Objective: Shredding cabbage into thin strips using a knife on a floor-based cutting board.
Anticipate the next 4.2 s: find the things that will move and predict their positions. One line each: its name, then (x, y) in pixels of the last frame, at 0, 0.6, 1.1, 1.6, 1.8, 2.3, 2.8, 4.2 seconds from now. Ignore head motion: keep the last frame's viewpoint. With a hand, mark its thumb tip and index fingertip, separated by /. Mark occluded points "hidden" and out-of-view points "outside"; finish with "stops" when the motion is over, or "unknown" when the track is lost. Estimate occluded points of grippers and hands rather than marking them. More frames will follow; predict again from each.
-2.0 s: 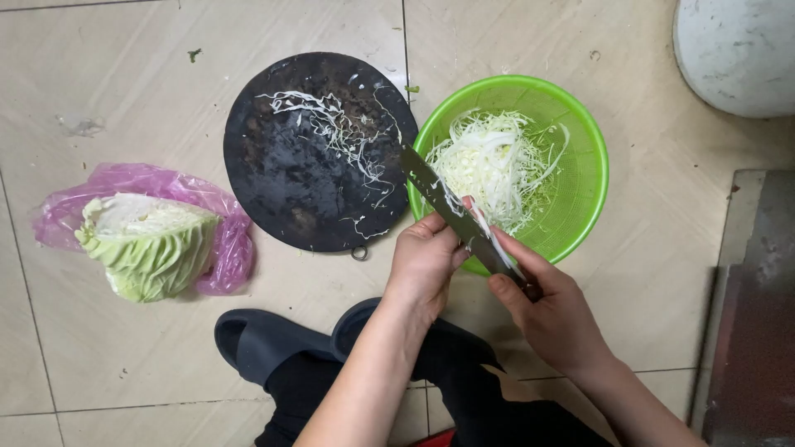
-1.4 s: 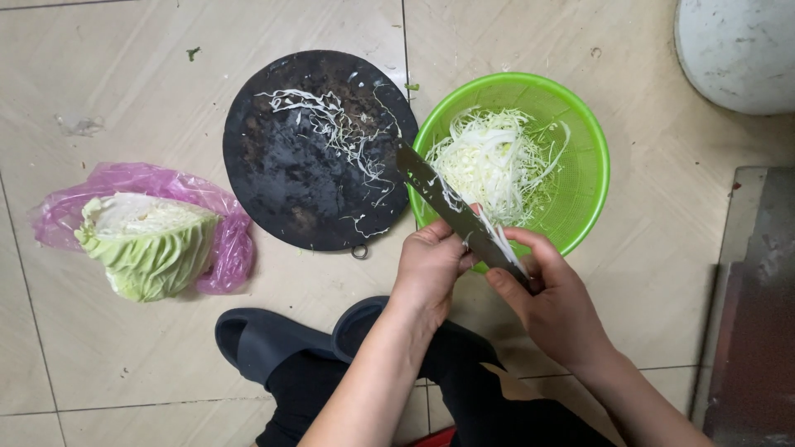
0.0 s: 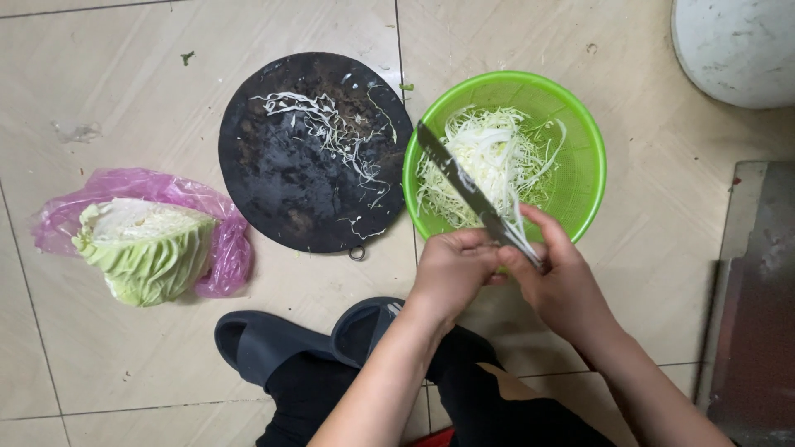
long kitchen knife: (497, 227) (550, 208) (561, 209) (515, 225) (496, 235) (484, 241) (487, 236) (482, 244)
small white cabbage piece: hidden hidden (473, 173) (472, 199) (472, 207) (470, 196) (485, 204) (474, 211)
left hand: (504, 255)/(504, 246) (482, 140)/(491, 130) (484, 182)/(485, 174) (470, 207)/(456, 184) (468, 206)/(456, 187) (468, 210)/(462, 193) (476, 227)/(475, 210) (467, 216)/(464, 205)
right hand: (508, 248)/(522, 202) (561, 207)/(554, 188) (583, 181)/(540, 244) (536, 234)/(507, 214) (509, 254)/(499, 221) (486, 268)/(488, 223) (489, 264)/(489, 218) (485, 273)/(488, 229)

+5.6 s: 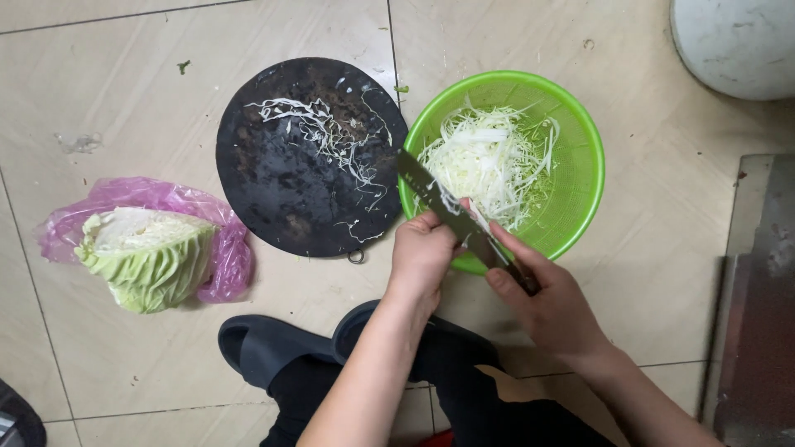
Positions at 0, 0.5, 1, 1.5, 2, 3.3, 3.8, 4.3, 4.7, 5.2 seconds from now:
long kitchen knife: (484, 248) (483, 247) (484, 245) (518, 220) (543, 211) (475, 254) (472, 249) (471, 250) (470, 246) (477, 239)
small white cabbage piece: (479, 219) (480, 221) (490, 233) hidden hidden hidden hidden hidden hidden hidden
curved white cabbage piece: hidden hidden hidden hidden hidden (454, 191) (457, 197) (457, 198) (460, 199) (473, 211)
left hand: (459, 229)/(465, 211) (467, 230)/(469, 218) (475, 250)/(482, 237) (482, 244)/(483, 226) (487, 125)/(490, 131) (444, 221)/(443, 190) (447, 214)/(449, 195) (451, 216)/(452, 204) (455, 224)/(455, 202) (465, 241)/(465, 217)
right hand: (490, 278)/(493, 230) (486, 279)/(490, 235) (479, 272)/(484, 227) (527, 235)/(548, 198) (556, 226)/(543, 203) (481, 291)/(478, 239) (479, 287)/(475, 236) (479, 287)/(475, 236) (479, 282)/(477, 234) (482, 275)/(481, 228)

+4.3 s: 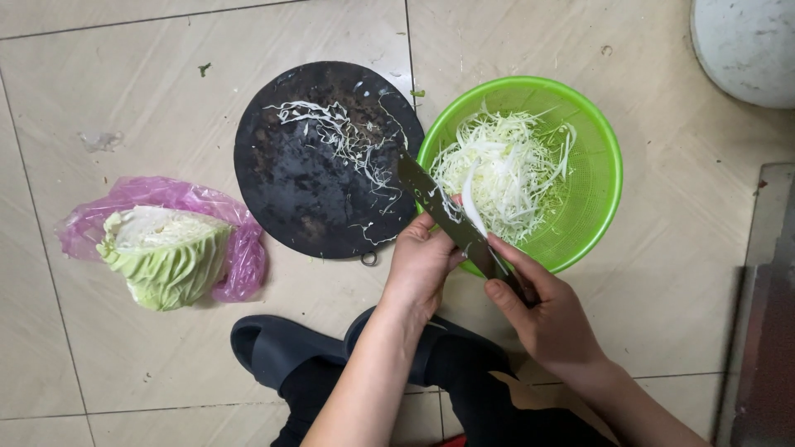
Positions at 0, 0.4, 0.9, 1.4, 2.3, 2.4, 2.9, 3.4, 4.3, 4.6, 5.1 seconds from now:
long kitchen knife: (484, 257) (483, 253) (490, 247) (495, 240) (488, 257) (488, 257) (486, 257) (488, 252) (493, 241) (496, 236) (490, 260)
curved white cabbage piece: (471, 205) (474, 206) (487, 218) (501, 223) (474, 217) (474, 217) (475, 216) (482, 223) (501, 240) (515, 236) (471, 222)
left hand: (464, 222)/(465, 210) (468, 231)/(469, 209) (478, 248)/(478, 224) (487, 269)/(481, 232) (466, 220)/(464, 211) (467, 223)/(463, 211) (467, 228)/(464, 213) (475, 240)/(476, 220) (494, 268)/(490, 234) (502, 275)/(477, 234) (466, 232)/(461, 217)
right hand: (491, 294)/(489, 243) (492, 290)/(490, 241) (495, 283)/(494, 236) (501, 268)/(500, 229) (496, 294)/(490, 243) (495, 293)/(490, 243) (495, 293)/(491, 243) (497, 287)/(492, 240) (499, 267)/(496, 232) (504, 260)/(496, 232) (497, 295)/(493, 244)

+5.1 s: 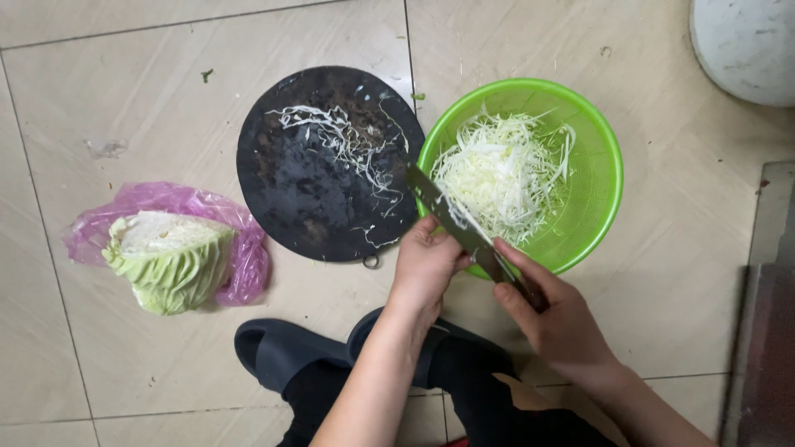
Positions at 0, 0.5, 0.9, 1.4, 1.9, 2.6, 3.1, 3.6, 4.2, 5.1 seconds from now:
long kitchen knife: (491, 262) (489, 267) (490, 265) (490, 258) (491, 254) (519, 230) (548, 223) (554, 218) (541, 229) (486, 259)
curved white cabbage piece: (472, 223) (475, 229) (475, 229) (491, 241) (496, 241) (528, 292) hidden hidden hidden hidden
small white cabbage piece: hidden hidden hidden hidden hidden hidden hidden hidden (487, 226) (473, 216)
left hand: (466, 234)/(461, 218) (469, 238)/(468, 227) (473, 241)/(472, 230) (479, 264)/(483, 240) (490, 265)/(495, 235) (528, 292)/(516, 239) (485, 150)/(499, 143) (473, 157)/(478, 159) (479, 226)/(477, 211) (465, 218)/(464, 205)
right hand: (498, 297)/(494, 246) (498, 302)/(492, 253) (497, 298)/(490, 249) (499, 293)/(493, 245) (495, 284)/(497, 240) (530, 256)/(540, 217) (560, 240)/(547, 211) (570, 234)/(558, 210) (553, 241)/(535, 222) (496, 297)/(489, 249)

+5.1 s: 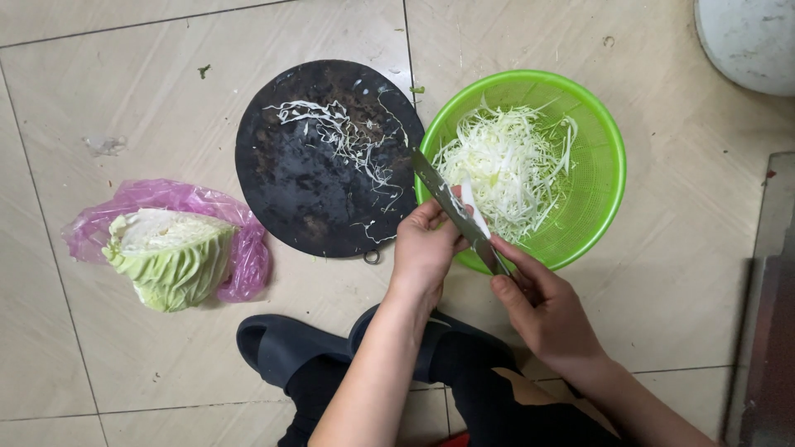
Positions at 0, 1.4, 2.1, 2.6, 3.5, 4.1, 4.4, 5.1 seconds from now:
long kitchen knife: (487, 252) (488, 250) (491, 244) (492, 248) (491, 248) (503, 236) (508, 237) (496, 257)
small white cabbage piece: (473, 209) (477, 208) (485, 215) (488, 216) (486, 220) (508, 235) (516, 253) (478, 217)
left hand: (465, 211)/(464, 198) (473, 218)/(471, 200) (480, 241)/(480, 212) (478, 239)/(478, 217) (485, 246)/(481, 211) (502, 266)/(494, 225) (509, 274)/(487, 223) (471, 234)/(476, 216)
right hand: (497, 290)/(489, 242) (495, 285)/(490, 240) (501, 281)/(495, 237) (501, 284)/(493, 240) (502, 278)/(497, 241) (508, 264)/(507, 231) (508, 252)/(504, 231) (509, 294)/(498, 249)

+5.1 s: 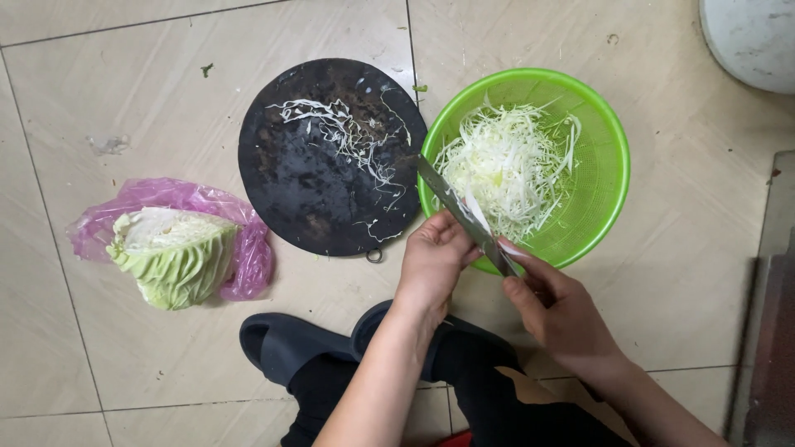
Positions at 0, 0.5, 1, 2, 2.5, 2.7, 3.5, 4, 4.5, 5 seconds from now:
long kitchen knife: (496, 256) (493, 259) (491, 256) (492, 248) (493, 245) (495, 243) (509, 231) (490, 260) stops
small white cabbage piece: (478, 215) (473, 213) (479, 219) (490, 225) (494, 228) (498, 227) (522, 238) (476, 218) stops
left hand: (471, 232)/(476, 215) (469, 230)/(469, 211) (472, 235)/(476, 216) (480, 237)/(487, 223) (485, 251)/(489, 220) (491, 251)/(493, 217) (508, 268)/(486, 227) (469, 225)/(468, 206) (460, 218)/(462, 203) (465, 222)/(467, 207)
right hand: (509, 293)/(498, 248) (502, 293)/(493, 245) (501, 292)/(493, 244) (504, 285)/(496, 242) (504, 282)/(498, 241) (507, 281)/(499, 239) (512, 249)/(508, 226) (498, 296)/(493, 247) stops

